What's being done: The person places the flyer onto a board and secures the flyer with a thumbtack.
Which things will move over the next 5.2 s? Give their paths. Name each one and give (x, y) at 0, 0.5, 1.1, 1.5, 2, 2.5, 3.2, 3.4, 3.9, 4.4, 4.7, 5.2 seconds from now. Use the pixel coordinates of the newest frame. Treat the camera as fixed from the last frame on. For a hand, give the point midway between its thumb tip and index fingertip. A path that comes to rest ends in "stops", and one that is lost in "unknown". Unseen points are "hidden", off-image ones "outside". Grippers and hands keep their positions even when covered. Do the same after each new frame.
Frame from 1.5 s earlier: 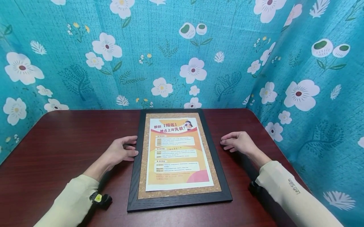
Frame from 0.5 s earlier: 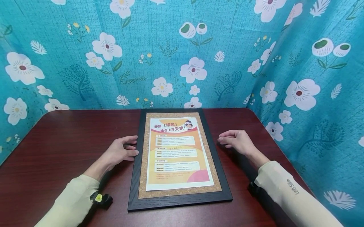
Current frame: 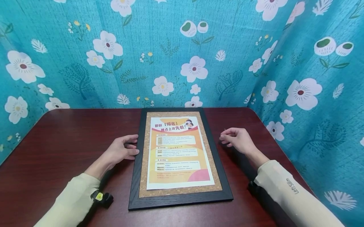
small metal thumbtack: (224, 129) (224, 129) (224, 129) (224, 129) (223, 129) (223, 128) (223, 129) (223, 129) (222, 128) (217, 126) (212, 126) (205, 125)
right hand: (225, 135) (234, 134) (227, 128) (228, 129) (228, 130) (226, 128) (227, 129) (227, 129) (227, 129) (221, 127) (217, 126) (209, 125)

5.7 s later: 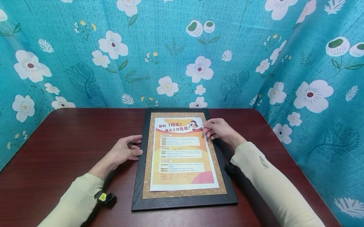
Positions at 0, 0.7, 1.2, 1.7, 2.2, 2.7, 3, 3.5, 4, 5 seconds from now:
small metal thumbtack: (203, 124) (196, 121) (191, 120) (186, 118) (182, 118) (179, 119) stops
right hand: (206, 125) (199, 122) (194, 120) (189, 119) (186, 119) stops

